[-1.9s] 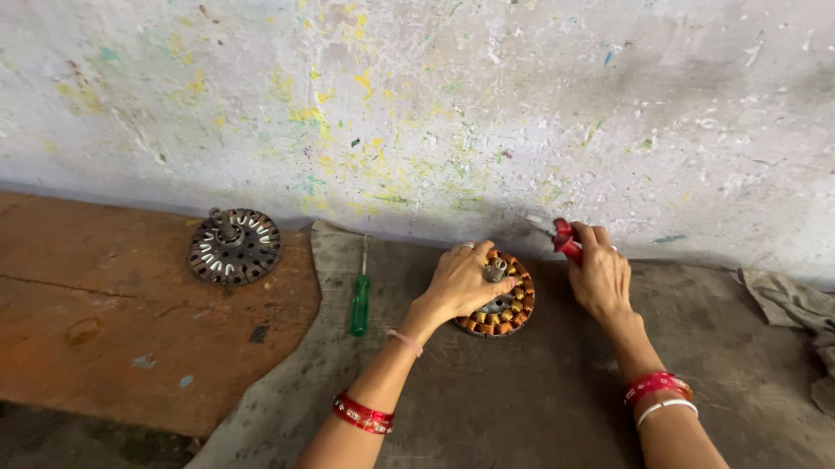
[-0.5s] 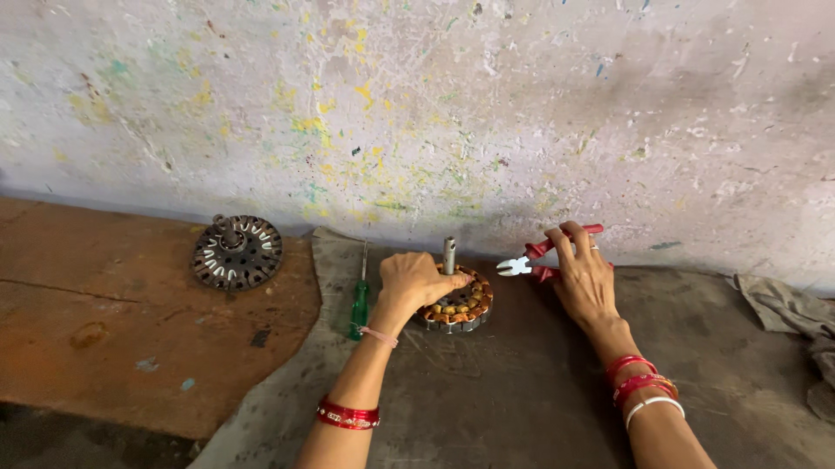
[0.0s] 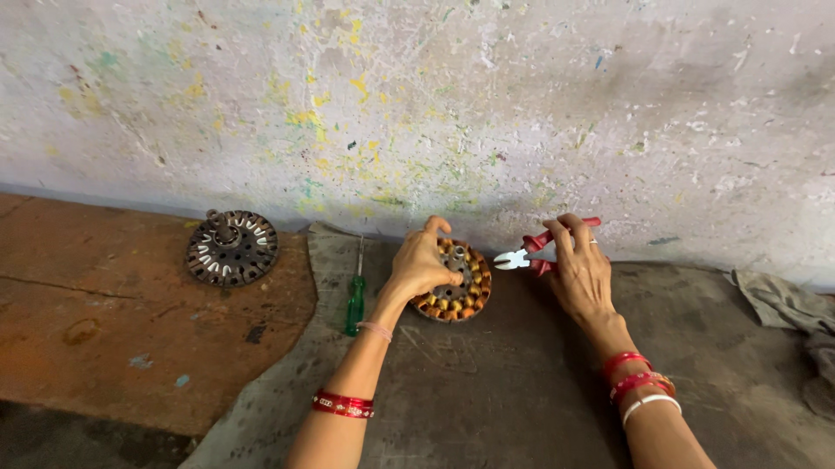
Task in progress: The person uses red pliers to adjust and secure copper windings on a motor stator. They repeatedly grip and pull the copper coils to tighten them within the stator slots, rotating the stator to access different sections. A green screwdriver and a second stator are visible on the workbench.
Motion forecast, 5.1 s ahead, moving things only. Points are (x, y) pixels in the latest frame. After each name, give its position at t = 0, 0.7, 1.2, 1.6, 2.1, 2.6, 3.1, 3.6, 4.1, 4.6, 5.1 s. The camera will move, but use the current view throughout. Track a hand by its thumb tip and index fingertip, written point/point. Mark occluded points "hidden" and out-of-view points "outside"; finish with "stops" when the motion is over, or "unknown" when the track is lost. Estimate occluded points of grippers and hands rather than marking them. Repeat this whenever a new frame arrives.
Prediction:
stator with copper windings: (450, 280) (443, 265) (459, 268) (457, 268) (456, 266) (456, 267) (456, 268) (456, 268) (460, 268) (450, 265) (446, 264)
red-handled pliers: (540, 253) (538, 285) (557, 292) (548, 290) (551, 288) (548, 282) (546, 284) (547, 283) (549, 287) (537, 289) (532, 293)
left hand: (456, 280)/(447, 234) (456, 259)/(438, 224) (469, 261)/(450, 225) (468, 261)/(445, 225) (463, 257)/(446, 232) (461, 257)/(450, 249) (463, 261)/(442, 229) (464, 259)/(446, 235) (470, 261)/(445, 228) (465, 258)/(437, 221) (457, 258)/(433, 223)
right hand: (544, 265)/(547, 224) (537, 290)/(563, 309) (559, 301)/(585, 316) (550, 300)/(578, 310) (556, 301)/(581, 312) (550, 296)/(582, 305) (550, 297)/(574, 304) (553, 297)/(575, 301) (554, 301)/(574, 300) (544, 306)/(558, 301) (528, 304)/(549, 318)

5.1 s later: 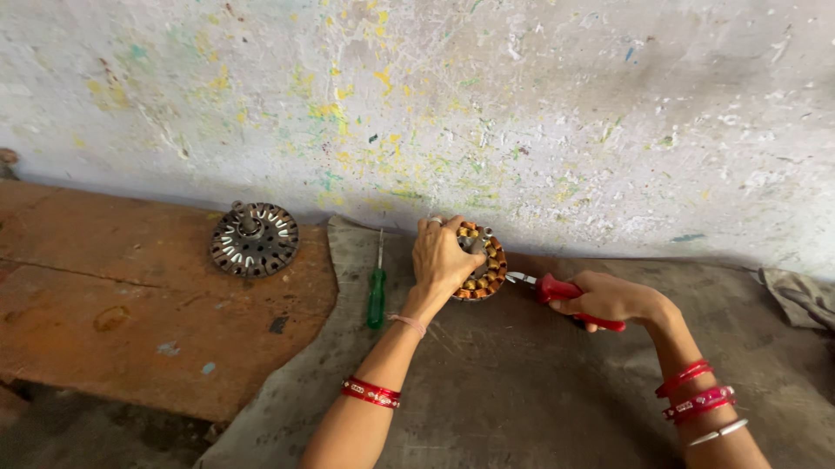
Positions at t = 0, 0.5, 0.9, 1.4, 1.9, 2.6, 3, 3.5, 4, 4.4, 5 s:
red-handled pliers: (558, 292) (566, 296) (570, 299) (568, 300) (569, 301) (591, 307) stops
left hand: (481, 254)/(456, 219) (479, 253)/(461, 220) (482, 253)/(464, 219) (484, 255)/(467, 219) (483, 255)/(467, 219) (485, 252)/(459, 220) (484, 252)/(461, 222) (478, 251)/(460, 222) (473, 248)/(462, 239) (474, 255)/(465, 228) (479, 259)/(469, 226)
right hand: (553, 303)/(574, 318) (559, 314)/(586, 318) (559, 315)/(589, 323) (562, 322)/(586, 324) (565, 324)/(589, 328) (561, 275)/(559, 258) (520, 271)/(518, 257) (509, 274)/(512, 264) (526, 268)/(515, 255) (511, 279)/(509, 266) (509, 287)/(508, 273)

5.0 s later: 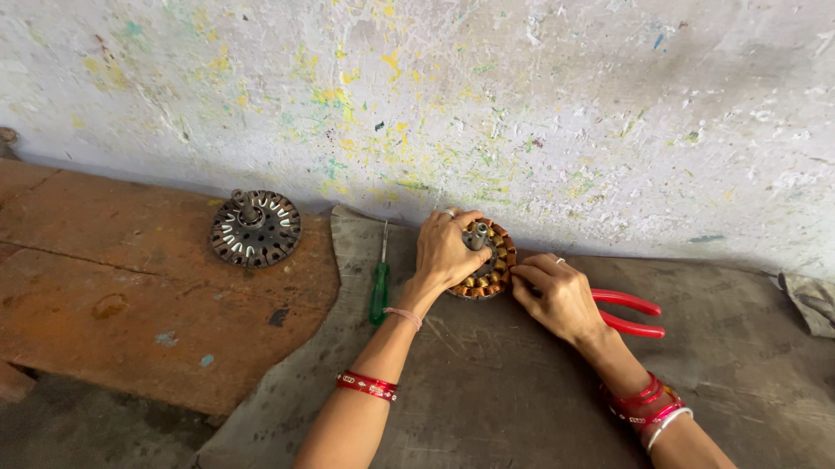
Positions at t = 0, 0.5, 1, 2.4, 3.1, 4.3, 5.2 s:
red-handled pliers: (601, 307) (601, 307) (601, 307) (601, 307) (601, 307) (597, 301) (572, 282)
left hand: (487, 252)/(477, 218) (489, 248)/(479, 216) (510, 277)/(472, 211) (493, 274)/(460, 208) (498, 260)/(463, 210) (496, 255)/(465, 209) (486, 239)/(449, 215)
right hand: (517, 282)/(517, 268) (517, 285)/(520, 268) (520, 276)/(520, 269) (503, 290)/(509, 271) (509, 297)/(509, 280) (624, 335)/(612, 287) (572, 290)/(608, 312)

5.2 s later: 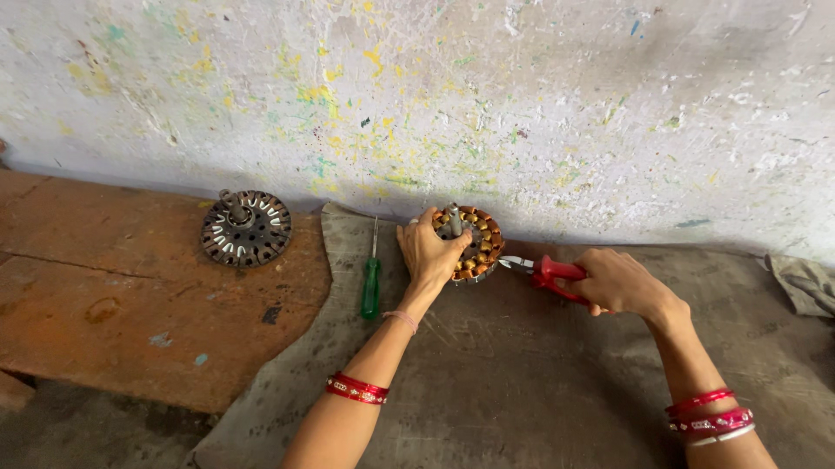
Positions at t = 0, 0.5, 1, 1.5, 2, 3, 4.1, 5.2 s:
stator with copper windings: (465, 244) (465, 247) (464, 245) (464, 245) (464, 243) (455, 223) (447, 215) (482, 247)
red-handled pliers: (555, 274) (553, 277) (556, 272) (555, 273) (553, 272) (540, 263) (530, 265) (584, 283)
left hand: (471, 234)/(434, 212) (477, 242)/(438, 209) (474, 238)/(434, 212) (475, 240)/(436, 211) (477, 242)/(434, 205) (466, 221)/(437, 178) (458, 211)/(423, 170) (487, 245)/(468, 203)
right hand: (557, 281)/(592, 302) (557, 285)/(592, 305) (562, 283)/(588, 298) (552, 282)/(591, 305) (552, 285)/(585, 301) (540, 278)/(558, 283) (542, 289)/(535, 265) (599, 315)/(582, 287)

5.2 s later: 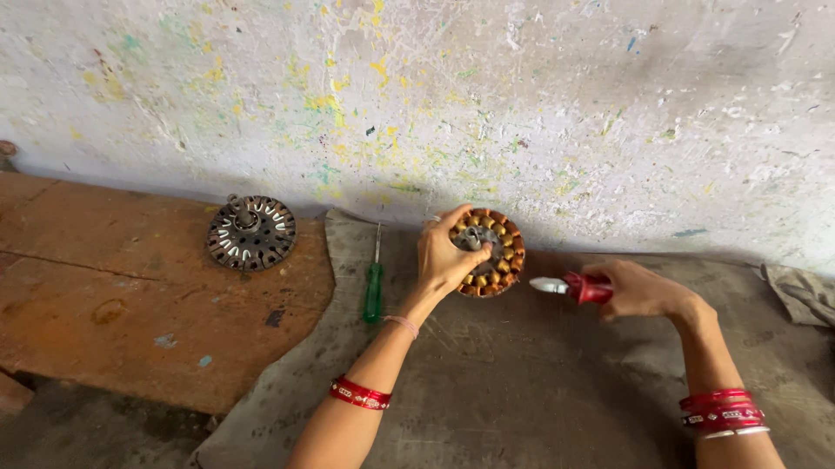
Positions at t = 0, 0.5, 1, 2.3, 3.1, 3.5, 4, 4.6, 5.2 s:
red-handled pliers: (583, 288) (587, 307) stops
left hand: (487, 249)/(469, 208) (486, 257)/(470, 222) (477, 252)/(452, 212) (476, 254)/(454, 215) (477, 252)/(454, 213) (477, 253)/(455, 213) (477, 254)/(453, 213) (478, 255)/(454, 215) (478, 248)/(444, 217)
right hand: (598, 320)/(581, 292) (524, 272)/(515, 263) (506, 286)/(501, 270) (506, 287)/(500, 272) (507, 278)/(506, 271) (506, 271)/(514, 266) (510, 260)/(511, 263) (502, 276)/(514, 271) (515, 275)/(511, 265)

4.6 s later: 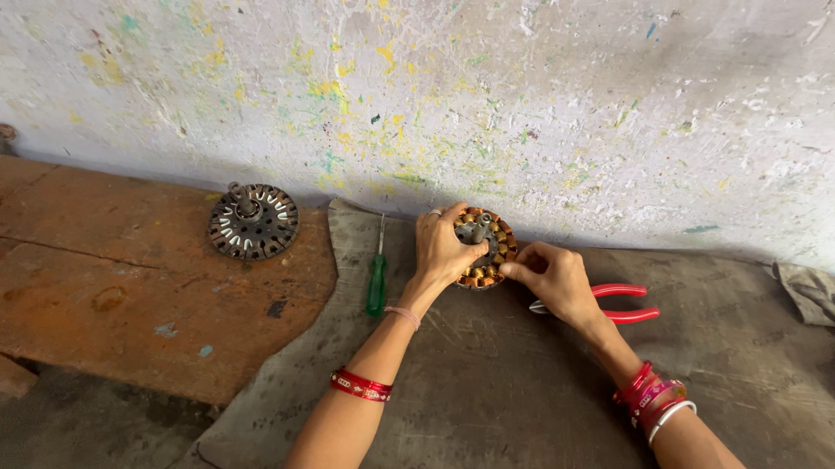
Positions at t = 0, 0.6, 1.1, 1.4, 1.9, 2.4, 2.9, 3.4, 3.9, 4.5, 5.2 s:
right hand: (509, 270)/(521, 264) (522, 269)/(518, 259) (517, 272)/(516, 259) (523, 265)/(518, 254) (519, 277)/(507, 272) (518, 279)/(507, 275) (526, 267)/(515, 260) (524, 272)/(515, 262) (518, 280)/(505, 274) (524, 277)/(510, 269) (528, 272)/(515, 264)

